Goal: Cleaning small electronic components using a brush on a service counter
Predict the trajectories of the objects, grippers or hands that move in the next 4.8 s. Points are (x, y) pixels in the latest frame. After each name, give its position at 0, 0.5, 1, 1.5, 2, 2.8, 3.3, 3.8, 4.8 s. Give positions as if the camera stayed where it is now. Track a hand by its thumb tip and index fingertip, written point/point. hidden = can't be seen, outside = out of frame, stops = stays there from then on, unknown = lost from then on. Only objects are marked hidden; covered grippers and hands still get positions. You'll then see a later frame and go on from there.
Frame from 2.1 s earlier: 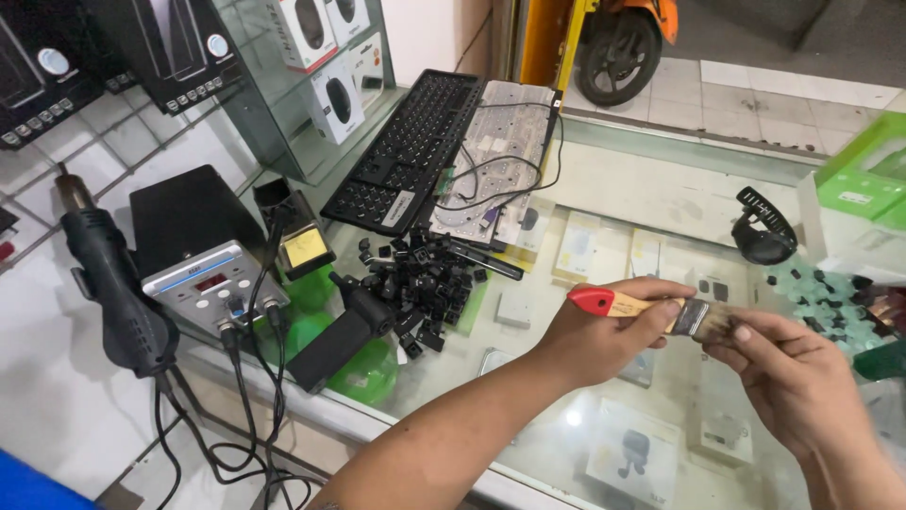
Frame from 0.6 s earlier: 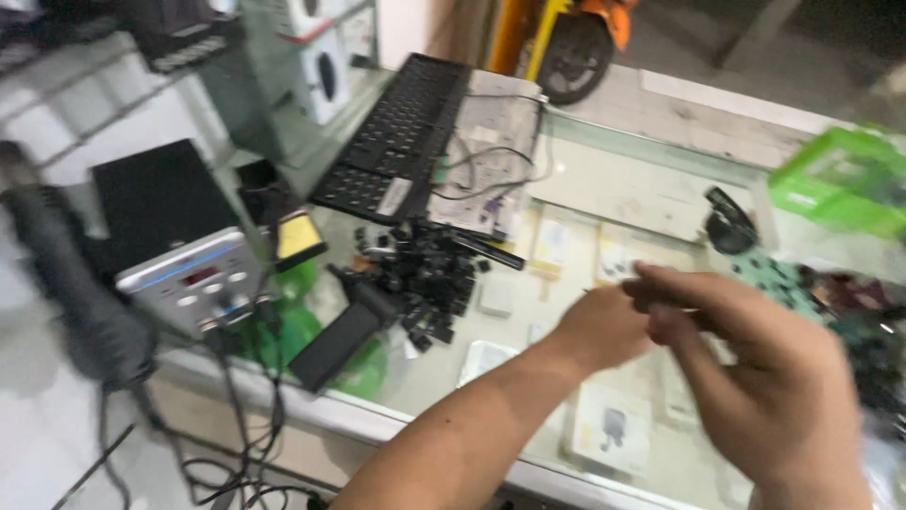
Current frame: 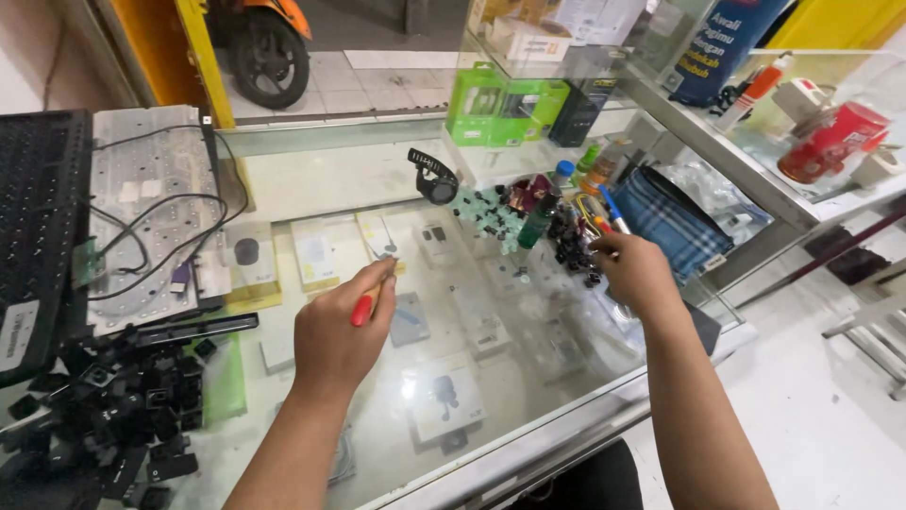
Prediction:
wooden paintbrush with red tip: (374, 293) (372, 298) (343, 298) (379, 312) (389, 313) (383, 315) (391, 308) (384, 314) (376, 311)
small black keycap: hidden (568, 251) (431, 254) (426, 272) (436, 267) (424, 272) (435, 268) (429, 270) (426, 268)
left hand: (388, 286)/(393, 266) (390, 289)/(394, 269) (371, 277)/(377, 250) (407, 302)/(425, 280) (409, 303)/(423, 277) (410, 299)/(413, 273) (409, 296)/(413, 272) stops
right hand: (594, 258)/(590, 247) (571, 267)/(568, 245) (441, 257)/(425, 229) (440, 275)/(423, 229) (444, 265)/(426, 248) (430, 269)/(420, 264) (434, 260)/(423, 261) (434, 265)/(427, 266) (432, 269)/(428, 263)

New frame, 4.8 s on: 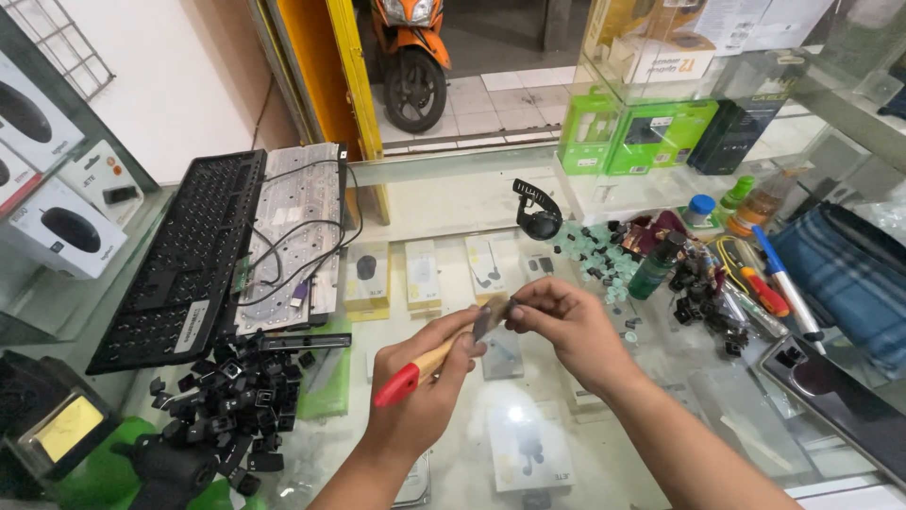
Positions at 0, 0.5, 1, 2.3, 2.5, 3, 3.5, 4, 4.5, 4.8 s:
wooden paintbrush with red tip: (442, 353) (445, 354) (446, 357) (422, 364) (423, 364) (422, 356) (435, 361) (459, 364) (469, 339) (474, 327)
small black keycap: (510, 309) (513, 312) (510, 305) (507, 328) (504, 324) (507, 327) (513, 316) (514, 299) (396, 417) hidden
left hand: (469, 341)/(483, 321) (467, 340)/(480, 322) (467, 342)/(477, 321) (464, 353)/(476, 330) (465, 357)/(478, 331) (460, 344)/(477, 321) (465, 347)/(480, 324) (480, 354)/(496, 341) (477, 339)/(491, 297) (461, 336)/(485, 292)
right hand: (515, 311)/(513, 303) (512, 313)/(497, 304) (510, 313)/(496, 295) (511, 331)/(496, 307) (512, 328)/(496, 307) (512, 329)/(498, 308) (515, 322)/(501, 296) (526, 305)/(515, 288) (403, 428)/(388, 397) (244, 438)/(237, 428)

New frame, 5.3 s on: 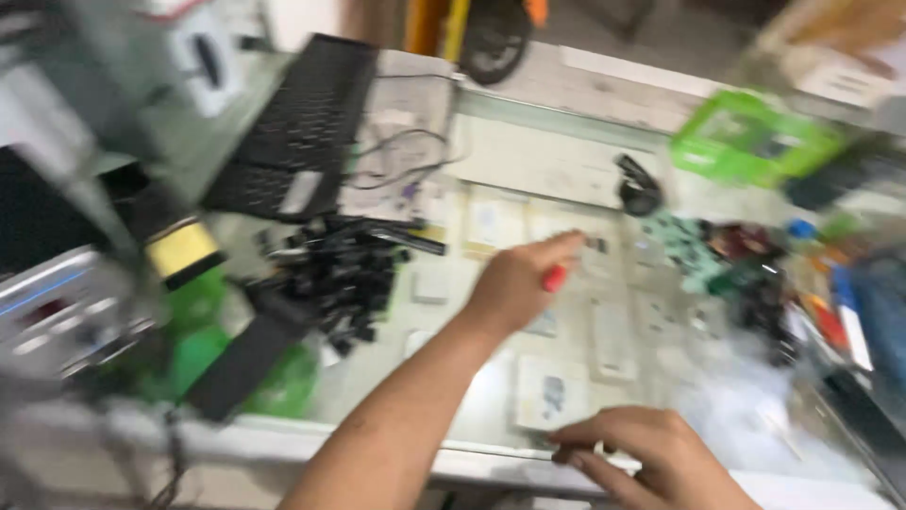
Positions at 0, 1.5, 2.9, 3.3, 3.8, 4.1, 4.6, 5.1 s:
wooden paintbrush with red tip: (559, 271) (586, 284) (589, 287) (591, 288) (601, 297) (595, 298) (588, 290) (585, 287)
small black keycap: hidden (606, 257) (631, 261) stops
left hand: (568, 267)/(584, 239) (606, 283)/(625, 268) (615, 284)/(631, 264) (619, 283)/(634, 262) (624, 283)/(642, 267) (621, 287)/(638, 272) (622, 282)/(640, 262) (620, 281)/(637, 261)
right hand: (569, 450)/(550, 434) (620, 265)/(608, 249) (638, 264)/(628, 246) (637, 265)/(631, 249) (640, 268)/(638, 249) (639, 267)/(630, 254) (633, 270)/(629, 253) (634, 274)/(651, 250)

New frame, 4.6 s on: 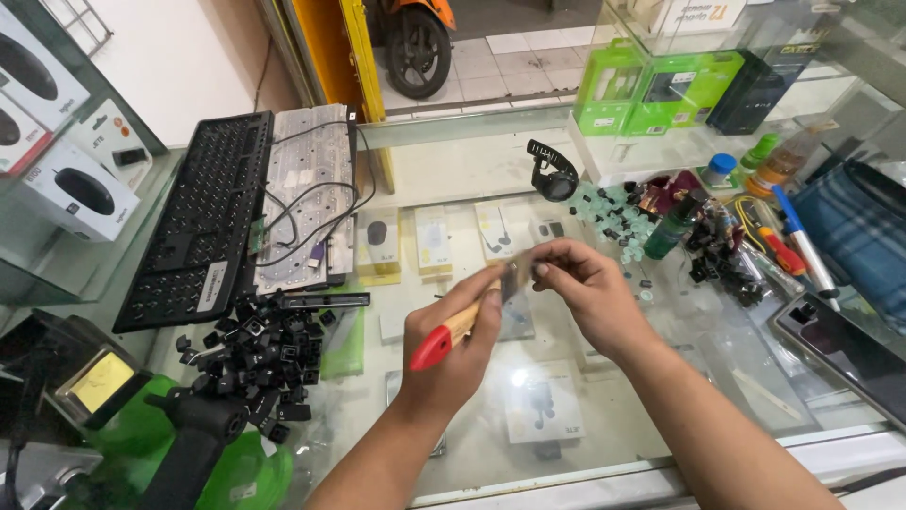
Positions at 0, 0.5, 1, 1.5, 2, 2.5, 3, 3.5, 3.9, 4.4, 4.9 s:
wooden paintbrush with red tip: (467, 315) (465, 312) (458, 309) (458, 308) (456, 309) (460, 310) (478, 321) (460, 276) (457, 280) (453, 285) (450, 290)
small black keycap: (535, 269) (537, 265) (533, 270) (536, 272) (532, 268) (536, 271) (531, 271) (554, 246) (306, 353) hidden hidden
left hand: (497, 297)/(513, 271) (497, 296)/(511, 270) (491, 295)/(504, 269) (485, 294)/(498, 271) (482, 291)/(496, 273) (489, 298)/(504, 275) (501, 305)/(519, 284) (472, 275)/(483, 251) (517, 313)/(527, 279) (466, 290)/(488, 257) (468, 283)/(481, 264)
right hand: (539, 268)/(532, 251) (541, 271)/(552, 241) (536, 280)/(548, 235) (542, 275)/(546, 234) (540, 273)/(533, 250) (541, 277)/(536, 257) (544, 276)/(538, 257) (566, 249)/(562, 228) (326, 358)/(298, 348) (307, 313)/(266, 291) (819, 284)/(806, 266)

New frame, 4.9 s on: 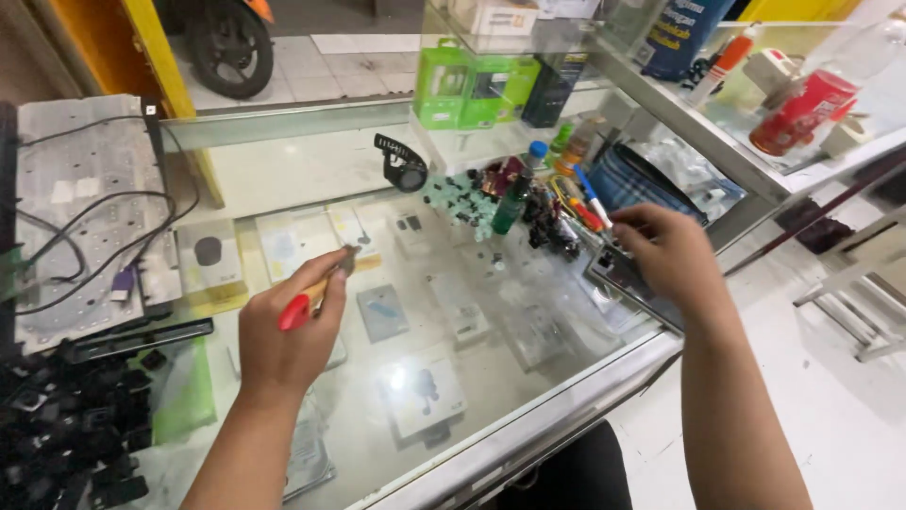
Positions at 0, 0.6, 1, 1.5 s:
wooden paintbrush with red tip: (317, 289) (317, 289) (321, 294) (335, 302)
small black keycap: hidden (554, 218) (402, 247) (409, 252)
left hand: (336, 279)/(347, 256) (340, 277)/(347, 256) (353, 284)/(350, 248) (363, 284)/(369, 257)
right hand: (614, 232)/(604, 220) (555, 229)/(552, 213) (415, 254)/(401, 213) (418, 257)/(409, 234)

